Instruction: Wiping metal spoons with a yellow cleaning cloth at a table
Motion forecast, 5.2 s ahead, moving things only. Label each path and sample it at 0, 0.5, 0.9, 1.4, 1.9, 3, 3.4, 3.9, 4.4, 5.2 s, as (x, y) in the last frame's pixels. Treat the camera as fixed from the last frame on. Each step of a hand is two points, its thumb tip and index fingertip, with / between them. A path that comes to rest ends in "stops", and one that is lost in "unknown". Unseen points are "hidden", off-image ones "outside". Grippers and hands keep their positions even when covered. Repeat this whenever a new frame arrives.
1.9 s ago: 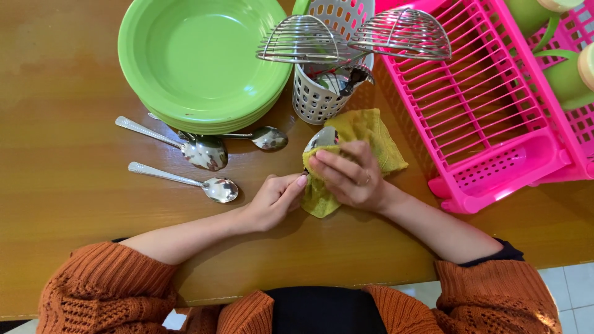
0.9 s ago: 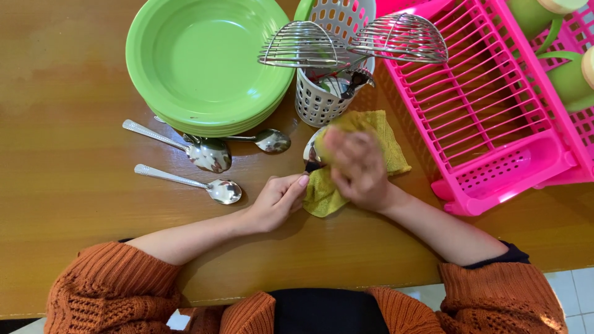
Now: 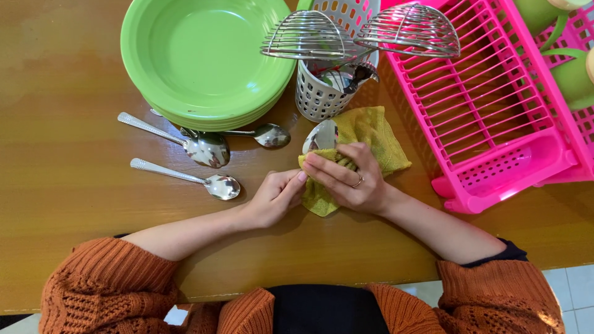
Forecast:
yellow cleaning cloth: (364, 135) (364, 137) (386, 146) (374, 140) (364, 139) (375, 137) (371, 136) (370, 136) (370, 135) (390, 147)
large metal spoon: (318, 144) (319, 148) (318, 161) (322, 137) (322, 150) (319, 135) (318, 137) (319, 135) (319, 135) (314, 156)
left hand: (305, 171)/(293, 197) (311, 185)/(299, 198) stops
right hand: (325, 173)/(309, 167) (317, 173)/(304, 167) (337, 156)/(325, 136) (329, 165)/(310, 155) (318, 177)/(301, 171) (328, 162)/(314, 156) (326, 164)/(310, 159) (326, 168)/(310, 159) (326, 166)/(308, 159) (338, 153)/(326, 133)

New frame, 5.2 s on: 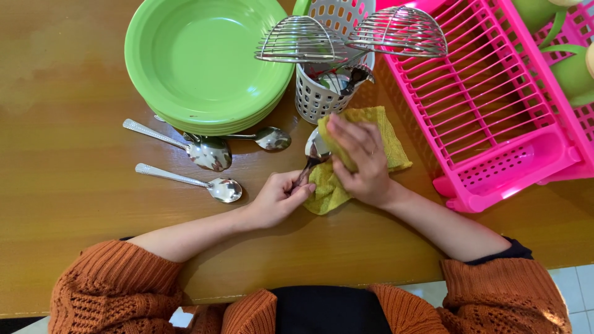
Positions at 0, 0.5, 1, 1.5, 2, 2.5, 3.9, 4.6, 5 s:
yellow cleaning cloth: (388, 145) (386, 143) (385, 142) (383, 142) (383, 142) (383, 142) (381, 141) (383, 142) (375, 139)
right hand: (336, 152)/(324, 133) (333, 153)/(321, 134) (334, 153)/(323, 132) (331, 156)/(320, 135) (332, 152)/(322, 129) (332, 157)/(320, 134) (325, 158)/(318, 135) (332, 153)/(321, 131) (328, 159)/(308, 145)

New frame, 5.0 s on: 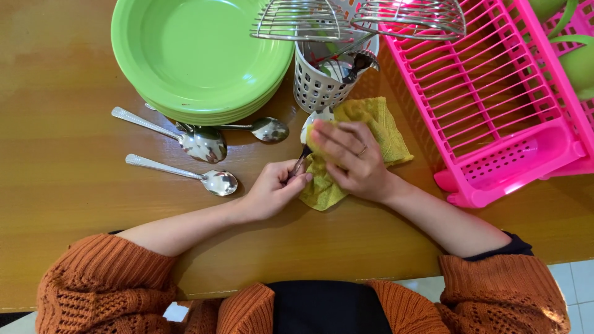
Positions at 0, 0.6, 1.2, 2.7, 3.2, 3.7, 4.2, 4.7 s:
yellow cleaning cloth: (379, 130) (386, 135) (377, 129) (358, 121) (334, 178) (329, 179) (329, 167) (329, 167)
large metal spoon: (306, 147) (309, 144) (306, 146) (315, 166) (315, 155) (316, 153) (349, 146) (405, 90)
left hand: (310, 177)/(295, 190) (309, 176)/(294, 189) (309, 176)/(293, 189) (314, 193)/(295, 204) (310, 187)/(293, 211) (297, 161)/(297, 196) (296, 163)/(300, 195) (303, 161)/(301, 190)
right hand: (328, 151)/(309, 136) (330, 141)/(316, 123) (323, 154)/(312, 137) (331, 167)/(322, 154) (345, 149)/(339, 125) (334, 159)/(330, 130) (378, 145)/(368, 134) (435, 113)/(436, 107)

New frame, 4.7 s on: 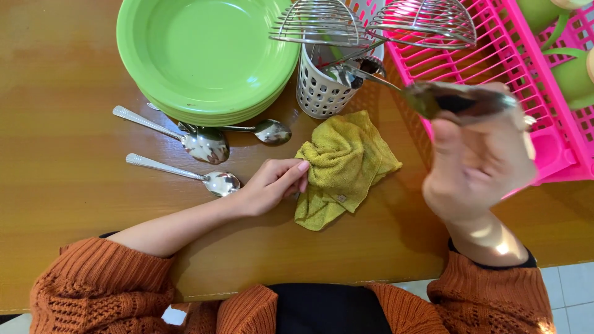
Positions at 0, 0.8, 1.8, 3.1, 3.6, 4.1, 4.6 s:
yellow cleaning cloth: (343, 165) (343, 165) (355, 148) (342, 160) (378, 131) (381, 118) (344, 125)
large metal spoon: (418, 96) (333, 56) stops
metal spoon with patterned handle: (254, 130) (254, 130) (263, 135) (300, 162) stops
left hand: (306, 163)/(302, 192) (309, 171)/(302, 195) (242, 143)/(248, 139) (299, 162)/(304, 175) (296, 172)/(303, 174) stops
right hand: (441, 119)/(441, 113) (363, 90)/(377, 61) (308, 199)/(297, 179) (345, 151)/(346, 139) (321, 153)/(310, 147) (328, 144)/(310, 129) (335, 139)/(318, 124)

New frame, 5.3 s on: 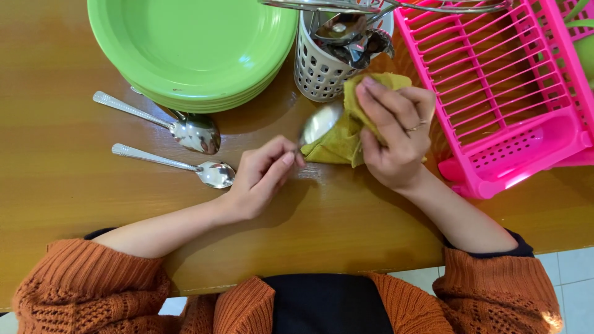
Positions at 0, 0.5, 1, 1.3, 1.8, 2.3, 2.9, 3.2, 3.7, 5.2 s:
yellow cleaning cloth: (351, 124) (360, 101) (366, 117) (345, 150) (343, 146) (395, 129) (365, 106) (361, 125) (368, 102) (382, 126)
metal spoon with patterned handle: (300, 147) (305, 150) (309, 127) (307, 148) (304, 146) (302, 144) (308, 150) (307, 151) (320, 151) (331, 143)
left hand: (291, 155)/(303, 165) (298, 158)/(303, 162) (296, 153)/(300, 161) (300, 158)/(307, 166) (298, 155)/(305, 164) (295, 151)/(303, 161) (303, 160)/(308, 166) (301, 161)/(308, 166) (312, 170)/(322, 171) (313, 194)/(313, 205)
right hand: (373, 113)/(358, 91) (341, 136)/(323, 123) (321, 154)/(311, 145) (350, 126)/(336, 104) (348, 119)/(335, 104) (337, 138)/(327, 119) (341, 137)/(322, 126) (337, 140)/(316, 127) (363, 130)/(342, 113) (325, 178)/(306, 172)

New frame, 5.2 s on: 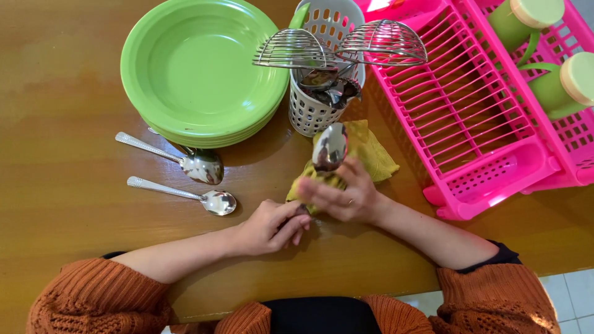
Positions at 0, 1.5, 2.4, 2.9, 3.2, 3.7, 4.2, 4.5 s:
yellow cleaning cloth: (364, 154) (352, 161) (325, 186) (364, 155) (325, 185) (359, 153) (354, 151) (348, 146)
metal spoon with patterned handle: (321, 171) (318, 162) (319, 169) (322, 157) (314, 172) (282, 182) (290, 184) (291, 185)
left hand: (307, 217)/(307, 227) (303, 212)/(306, 223) (291, 196)/(300, 205) (283, 203)/(295, 201) (297, 199)/(297, 193) (283, 189)/(277, 186) (291, 181)/(295, 194) (292, 183)/(299, 205)
right hand: (316, 201)/(299, 196) (317, 184)/(307, 180) (338, 194)/(327, 180) (317, 179)/(308, 173) (343, 168)/(323, 152) (323, 190)/(302, 177) (322, 186)/(314, 179) (324, 175)/(313, 171)

